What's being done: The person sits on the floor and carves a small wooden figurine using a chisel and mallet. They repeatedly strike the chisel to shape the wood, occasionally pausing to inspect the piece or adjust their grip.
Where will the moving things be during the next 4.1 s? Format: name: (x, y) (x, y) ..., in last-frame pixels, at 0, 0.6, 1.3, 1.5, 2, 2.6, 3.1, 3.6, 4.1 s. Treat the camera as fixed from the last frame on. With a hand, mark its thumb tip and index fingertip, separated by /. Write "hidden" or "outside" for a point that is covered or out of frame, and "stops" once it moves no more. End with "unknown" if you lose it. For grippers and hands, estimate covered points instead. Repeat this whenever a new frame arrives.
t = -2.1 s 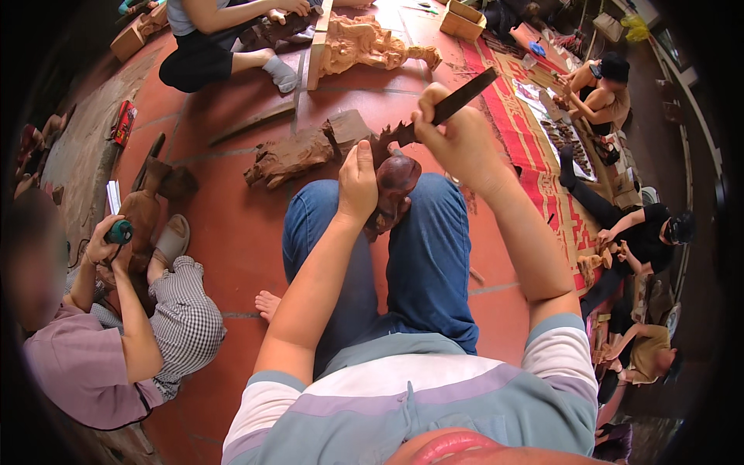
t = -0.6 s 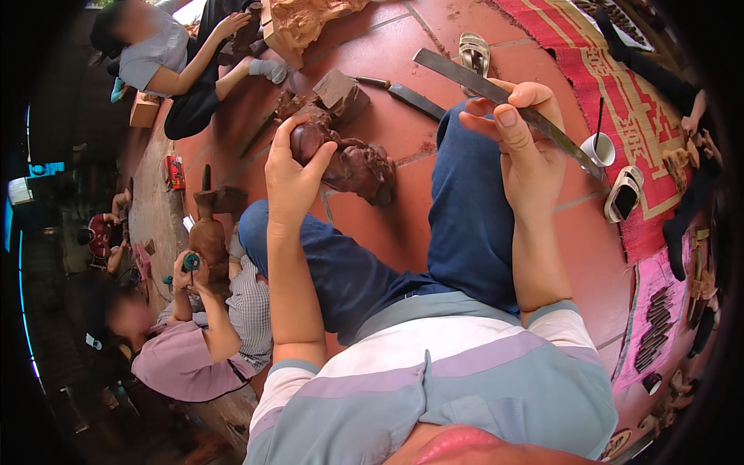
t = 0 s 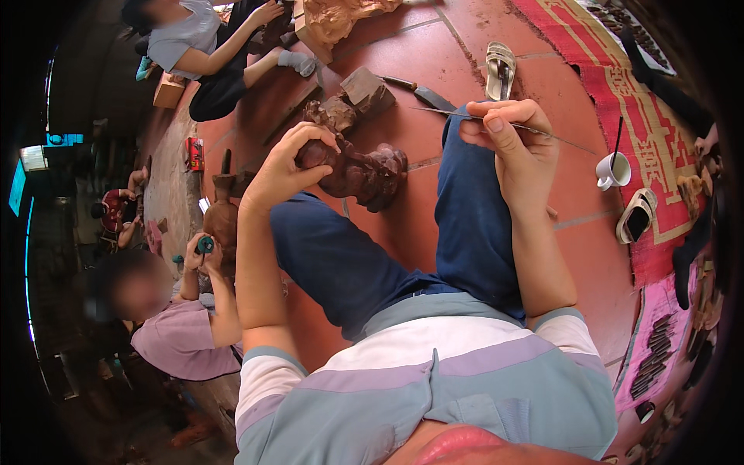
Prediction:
dark reddish wooden figurine: (355, 171) (329, 173) (323, 178) (324, 180) (312, 151) stops
flat steel chisel blade: (507, 124) (412, 110) (425, 131) (444, 131) (461, 139) (390, 155) (393, 160) (396, 185) (401, 185)
left hand: (327, 172)/(332, 144) (327, 162)/(299, 138) (329, 164)/(306, 138) (335, 167)/(315, 135) (318, 187)/(335, 177) (288, 173)/(342, 140) (294, 170)/(343, 135) (303, 169)/(353, 155) (317, 156)/(361, 146)
right hand: (488, 118)/(489, 116) (402, 105)/(405, 109) (413, 122)/(413, 124) (432, 123)/(429, 124) (450, 135)/(444, 124) (367, 153)/(361, 141) (372, 157)/(366, 146) (385, 190)/(376, 183) (387, 187)/(386, 201)

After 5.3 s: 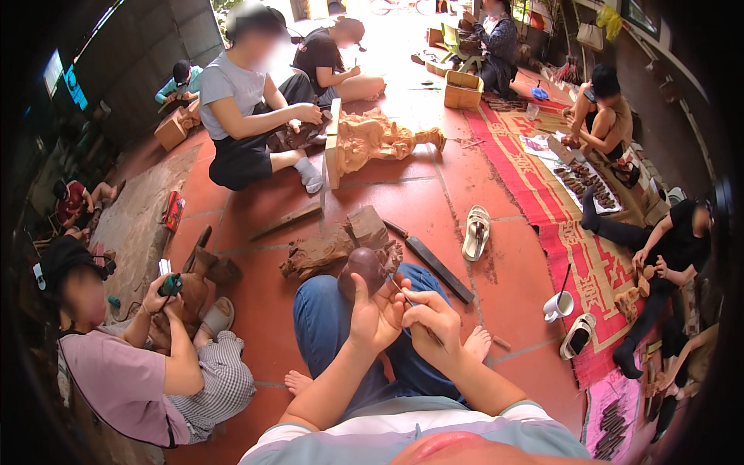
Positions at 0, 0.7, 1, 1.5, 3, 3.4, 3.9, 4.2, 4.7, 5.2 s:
dark reddish wooden figurine: (369, 271) (373, 265) (370, 265) (366, 275) (348, 291) (359, 291) stops
flat steel chisel blade: (418, 313) (481, 299) (481, 286) (482, 300) (413, 281) (424, 240) (426, 248) (434, 240) (420, 253) (417, 257)
left hand: (353, 271)/(387, 284) (408, 270)/(379, 243) (376, 263)/(362, 243) (380, 268)/(366, 236) (369, 305)/(356, 264) (378, 307)/(362, 264) (374, 307)/(361, 262) (374, 309)/(360, 259) stops
right hand: (407, 314)/(403, 317) (474, 287)/(473, 283) (470, 282)/(465, 267) (460, 293)/(458, 281) (368, 281)/(374, 277) (376, 268)/(383, 264) (378, 271)/(387, 266) (384, 263)/(393, 257) (377, 268)/(387, 266) (377, 272)/(382, 268)

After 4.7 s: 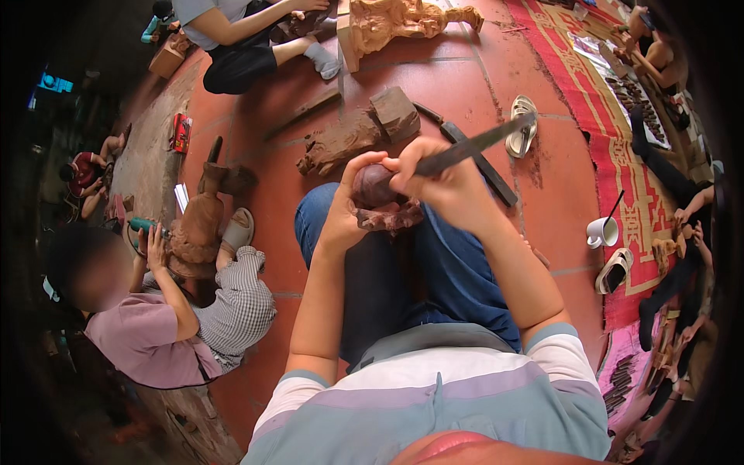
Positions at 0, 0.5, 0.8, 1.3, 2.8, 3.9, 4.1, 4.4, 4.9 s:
dark reddish wooden figurine: (381, 199) (382, 200) (381, 202) (382, 201) (383, 198) (384, 204) (379, 205) (389, 212) (384, 225)
flat steel chisel blade: (465, 150) (461, 155) (457, 162) (465, 147) (478, 136) (463, 148) (463, 174) (500, 153) (498, 165)
left hand: (402, 218)/(382, 151) (401, 216)/(382, 147) (401, 219)/(382, 152) (400, 214)/(379, 149) (397, 218)/(376, 145) (329, 169)/(381, 160) (326, 168)/(380, 160) (324, 175)/(370, 146) (361, 208)/(365, 169)
right hand: (406, 166)/(420, 165) (407, 173)/(413, 167) (406, 171)/(406, 168) (399, 174)/(402, 170) (417, 150)/(424, 151) (413, 165)/(422, 161) (405, 178)/(415, 176) (456, 146)/(459, 147) (438, 158)/(439, 144)

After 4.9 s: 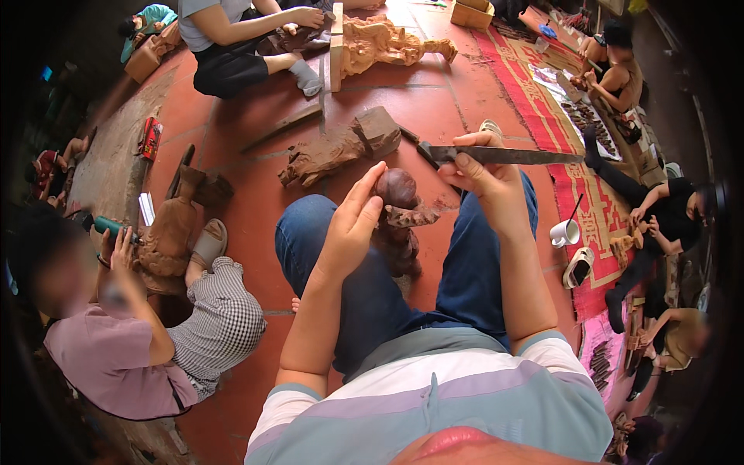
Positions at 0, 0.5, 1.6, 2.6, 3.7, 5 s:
dark reddish wooden figurine: (399, 216) (401, 210) (374, 213) (384, 218) (392, 213) (383, 218)
flat steel chisel blade: (505, 156) (495, 132) (450, 158) (403, 151) (390, 127) (404, 139)
left hand: (379, 200)/(379, 166) (380, 212)/(381, 165) (345, 182)/(370, 175) (334, 179)/(376, 166) (333, 183)/(377, 169) (330, 186)/(376, 174)
right hand: (458, 151)/(456, 142) (458, 153)/(461, 145) (414, 160)/(417, 156) (385, 190)/(392, 182) (376, 185)/(382, 170) (382, 173)/(388, 170)

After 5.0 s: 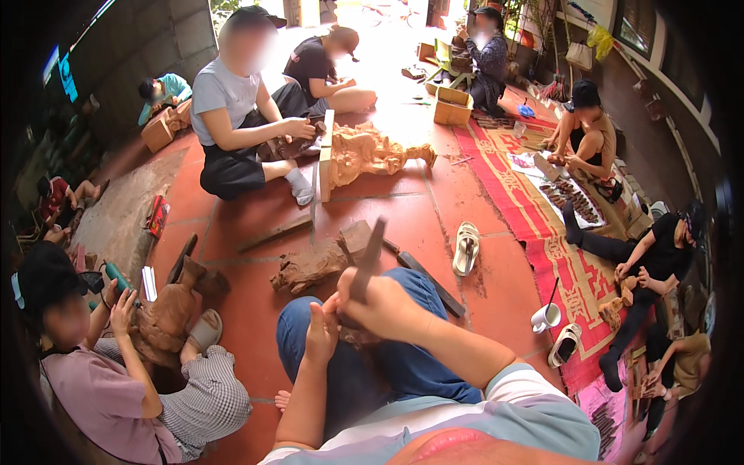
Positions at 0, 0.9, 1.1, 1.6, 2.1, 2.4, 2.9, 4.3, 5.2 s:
flat steel chisel blade: (366, 267) (351, 270) (348, 274) (351, 277) (347, 290) (349, 263) (343, 276) (427, 263) (374, 277)
left hand: (309, 302)/(351, 290) (309, 302)/(348, 289) (309, 300)/(352, 288) (309, 303)/(351, 289) (310, 300)/(350, 283) (312, 301)/(351, 289) (311, 303)/(346, 289) (338, 299)/(358, 291) (327, 285)/(352, 291)
right hand: (347, 296)/(352, 293) (340, 289)/(347, 287) (340, 294)/(346, 290) (340, 300)/(348, 299) (340, 301)/(343, 298) (338, 298)/(344, 295) (338, 296)/(342, 294) (396, 278)/(399, 274) (350, 304)/(355, 295)

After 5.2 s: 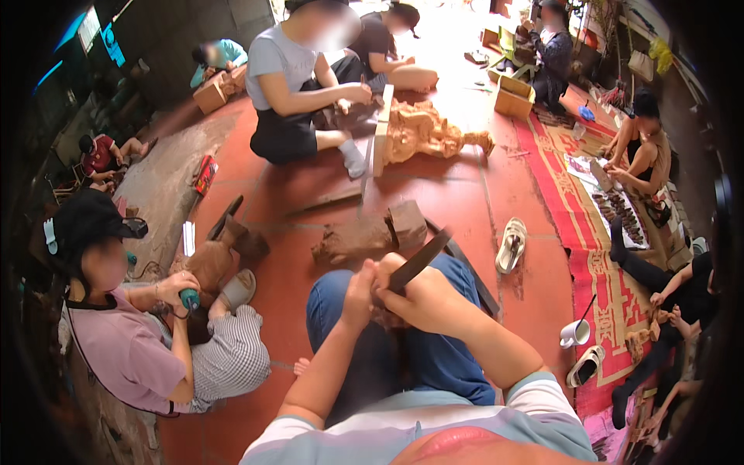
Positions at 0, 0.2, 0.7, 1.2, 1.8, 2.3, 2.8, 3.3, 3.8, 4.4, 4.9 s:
dark reddish wooden figurine: (388, 310) (391, 307) (393, 304) (394, 303) (394, 305) (393, 304) (394, 302) (391, 302) (389, 301) (384, 292) (379, 294)
flat steel chisel blade: (416, 263) (430, 250) (439, 239) (432, 231) (427, 235) (434, 230) (471, 243) (485, 266) (483, 272) (500, 254) (388, 222)
left hand: (368, 264)/(392, 272) (368, 264)/(395, 272) (358, 261)/(394, 271) (347, 262)/(399, 269) (351, 264)/(400, 270) (349, 265)/(396, 272) (365, 269)/(404, 272) (367, 273)/(392, 272) (417, 316)/(362, 274) (356, 288)/(377, 253) (366, 285)/(371, 259)
right hand: (387, 286)/(394, 278) (392, 281)/(396, 279) (404, 273)/(409, 269) (404, 266)/(409, 259) (397, 274)/(404, 268) (404, 269)/(408, 265) (436, 262)/(446, 254) (454, 268)/(451, 263) (455, 269)/(449, 264) (460, 261)/(460, 256) (384, 275)/(380, 262)

